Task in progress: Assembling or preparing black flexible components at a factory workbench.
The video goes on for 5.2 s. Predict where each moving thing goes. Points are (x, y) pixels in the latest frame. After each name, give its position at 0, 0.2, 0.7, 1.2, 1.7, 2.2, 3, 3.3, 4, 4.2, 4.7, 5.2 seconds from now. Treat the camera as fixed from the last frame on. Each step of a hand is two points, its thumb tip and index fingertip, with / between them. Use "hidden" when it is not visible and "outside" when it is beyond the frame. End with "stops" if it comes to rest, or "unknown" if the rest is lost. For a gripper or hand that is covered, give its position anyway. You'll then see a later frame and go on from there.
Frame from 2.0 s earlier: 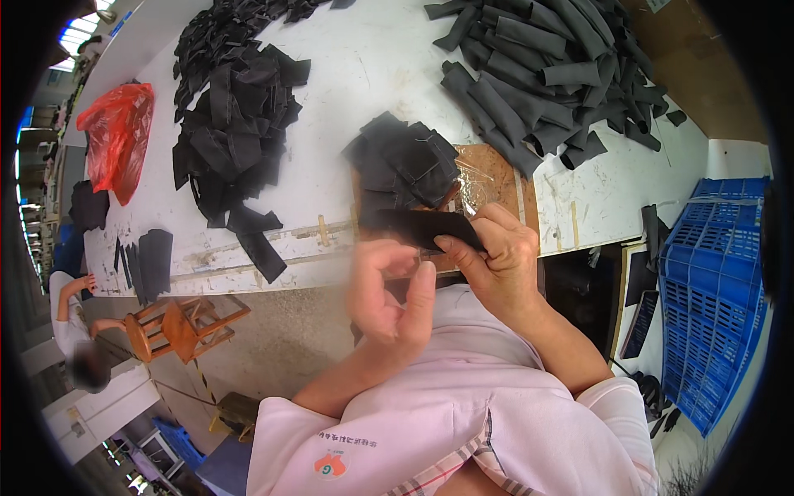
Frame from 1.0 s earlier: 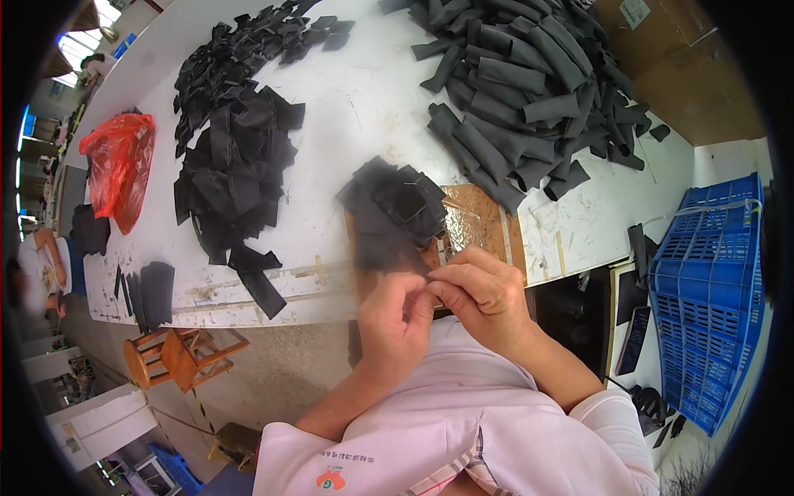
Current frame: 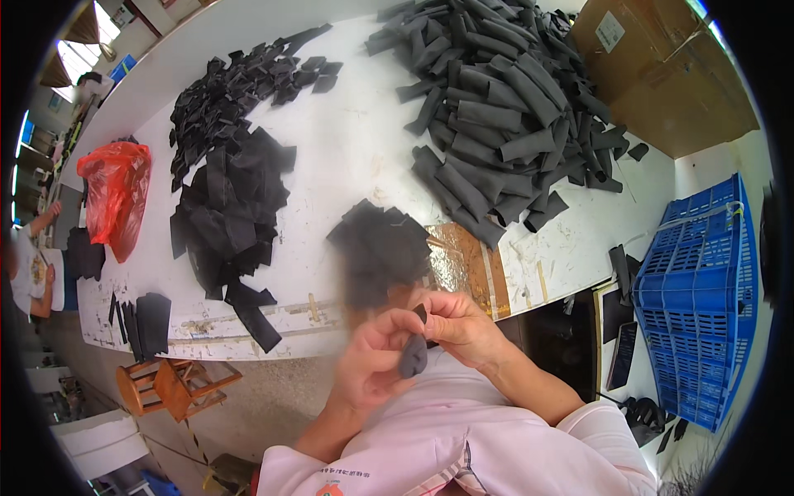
black fabric sleeve: (414, 347) (423, 329) (427, 329) (412, 288) (408, 272) (409, 287) (394, 290) (414, 284) (400, 287) (406, 291) hidden hidden
black fabric sleeve: hidden hidden hidden hidden hidden hidden hidden hidden hidden hidden (364, 239) (356, 290)
left hand: (404, 351)/(410, 314) (415, 338)/(411, 318) (408, 325)/(384, 291) (383, 283)/(405, 242) (381, 271)/(393, 246) (386, 279)/(396, 249) (383, 291)/(387, 285) (432, 294)/(425, 280) (365, 290)/(375, 279) (373, 290)/(385, 279) (352, 216)/(342, 212) (316, 319)/(324, 303)
right hand: (420, 313)/(420, 324) (425, 320)/(428, 322) (428, 309)/(438, 306) (418, 268)/(426, 283) (420, 254)/(425, 277) (413, 262)/(421, 281) (420, 298)/(439, 282) (419, 298)/(434, 288) (413, 299)/(436, 293) (415, 306)/(439, 300) (487, 216)/(473, 239) (374, 316)/(365, 318)

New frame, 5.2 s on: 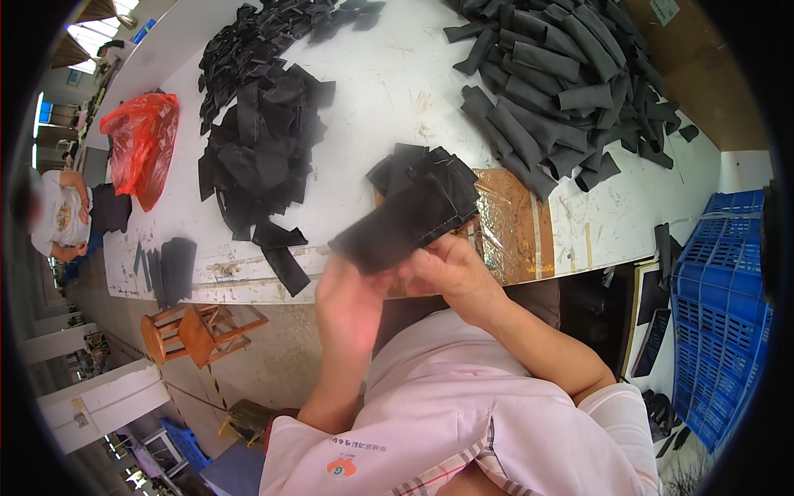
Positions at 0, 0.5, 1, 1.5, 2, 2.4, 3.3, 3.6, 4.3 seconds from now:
black fabric sleeve: (395, 228) (432, 267) (425, 268) (409, 241) (417, 228) (419, 219) (428, 235) (425, 232) (434, 253)
left hand: (348, 259)/(357, 242) (398, 289)/(398, 283) (406, 277)/(409, 274) (415, 271)/(411, 269) (421, 277)/(407, 248) (404, 269)/(378, 243) (406, 262)/(390, 242) (411, 265)/(392, 242) (411, 272)/(405, 248)
right hand: (413, 258)/(402, 260) (436, 271)/(436, 261) (440, 288)/(441, 264) (439, 271)/(437, 262) (437, 272)/(438, 272) (425, 275)/(443, 275) (430, 277)/(442, 269) (440, 277)/(438, 261) (444, 267)/(447, 280)

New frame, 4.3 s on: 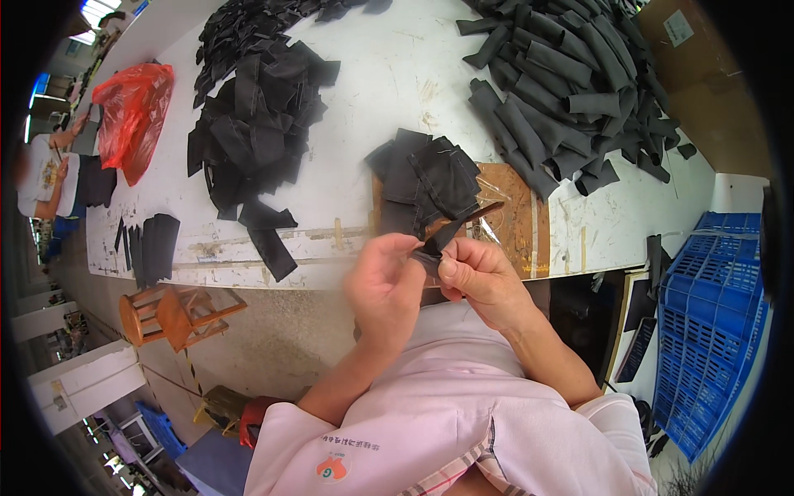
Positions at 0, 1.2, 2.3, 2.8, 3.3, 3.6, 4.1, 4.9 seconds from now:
black fabric sleeve: (438, 243) (467, 220) (498, 223) (453, 212) (453, 216) (642, 30) hidden hidden
black fabric sleeve: hidden hidden hidden hidden hidden (400, 176) (445, 260) (414, 219)
left hand: (411, 262)/(407, 236) (445, 208)/(462, 183) (501, 222)/(497, 208) (420, 199)/(435, 191) (421, 171)/(430, 162) (392, 142)/(384, 138) (427, 232)/(429, 226) (422, 256)/(420, 254)
right hand: (448, 259)/(450, 273) (481, 188)/(480, 213) (472, 232)/(487, 228) (463, 234)/(488, 225) (464, 241)/(495, 228) (600, 91)/(555, 109) (429, 271)/(437, 249) (439, 277)/(455, 255)

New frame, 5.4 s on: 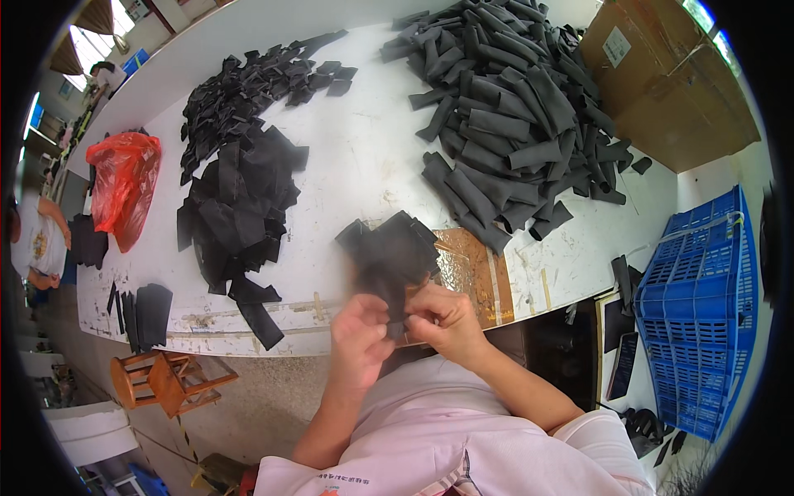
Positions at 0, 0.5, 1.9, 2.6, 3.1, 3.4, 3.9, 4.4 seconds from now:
black fabric sleeve: (391, 301) (417, 316) (414, 267) (419, 281) (423, 266) (425, 281) (422, 295) (376, 278)
left hand: (385, 329)/(378, 307) (407, 324)/(397, 298) (386, 257)/(420, 216) (394, 268)/(416, 242) (396, 256)/(418, 228) (407, 275)/(402, 244) (408, 288)/(418, 260) (378, 291)/(382, 282)
right hand: (411, 320)/(410, 315) (429, 307)/(433, 318) (442, 241)/(439, 266) (431, 254)/(440, 275) (433, 241)/(436, 260) (425, 259)/(428, 275) (429, 271)/(435, 285) (424, 301)/(440, 284)

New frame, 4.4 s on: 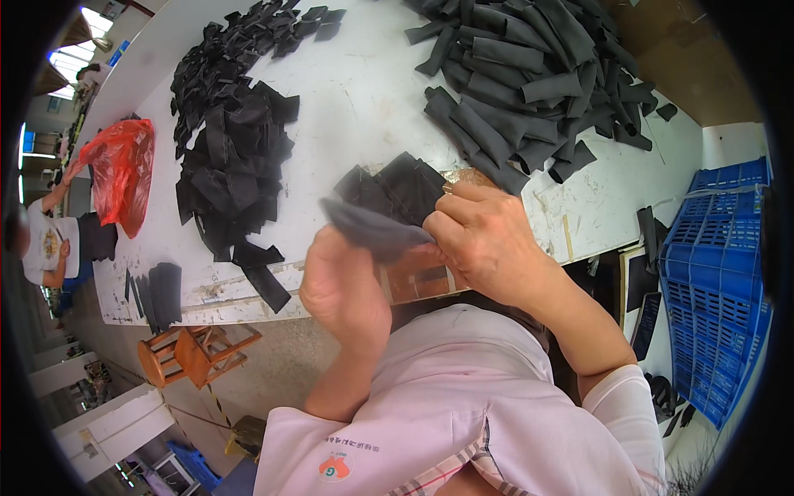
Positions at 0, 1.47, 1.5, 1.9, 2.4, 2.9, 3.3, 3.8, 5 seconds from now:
black fabric sleeve: (376, 229) (407, 182) (497, 73) hidden hidden hidden hidden hidden hidden
black fabric sleeve: hidden hidden hidden (332, 185) (379, 275) (424, 305) (409, 301) (402, 268) (431, 264)
left hand: (372, 247)/(377, 237) (342, 193)/(347, 193) (336, 185)/(336, 187) (311, 181)/(305, 185) (346, 296)/(354, 288) (403, 293)/(405, 283) (395, 304)/(390, 297) (397, 295)/(390, 287) (424, 307)/(408, 244)
right hand: (430, 253)/(447, 234) (456, 199)/(468, 200) (492, 119)/(479, 143) (440, 281)/(448, 272) (376, 270)/(378, 275) (408, 318)/(412, 292) (414, 326)/(419, 299) (400, 319)/(411, 288) (455, 292)/(457, 290)

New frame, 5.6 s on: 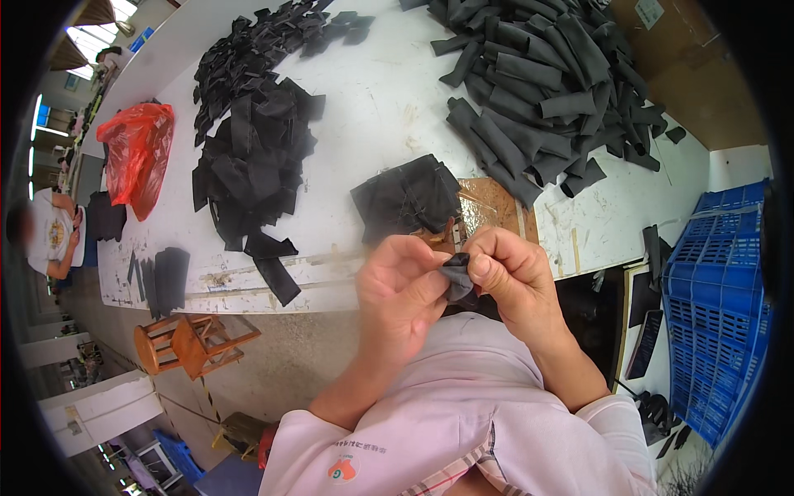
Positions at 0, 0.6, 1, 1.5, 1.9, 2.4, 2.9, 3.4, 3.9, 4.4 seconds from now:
black fabric sleeve: (457, 278) (436, 227) (425, 226) (436, 247) (453, 228) (450, 229) (455, 230) (427, 233) (422, 231) hidden
black fabric sleeve: hidden hidden hidden hidden hidden hidden hidden hidden (389, 186) (384, 214)
left hand: (436, 274)/(425, 255) (409, 207)/(425, 184) (398, 207)/(418, 191) (419, 236)/(416, 206) (436, 235)/(430, 223) (456, 235)/(450, 216) (467, 241)/(463, 224) (378, 224)/(398, 220) (384, 197)/(395, 199) (370, 199)/(363, 200)
right hand: (469, 263)/(474, 275) (453, 201)/(457, 224) (439, 201)/(448, 228) (439, 217)/(449, 234) (458, 233)/(470, 211) (446, 249)/(464, 238) (449, 250)/(456, 239) (443, 250)/(464, 244) (440, 250)/(466, 245) (466, 258)/(472, 256)

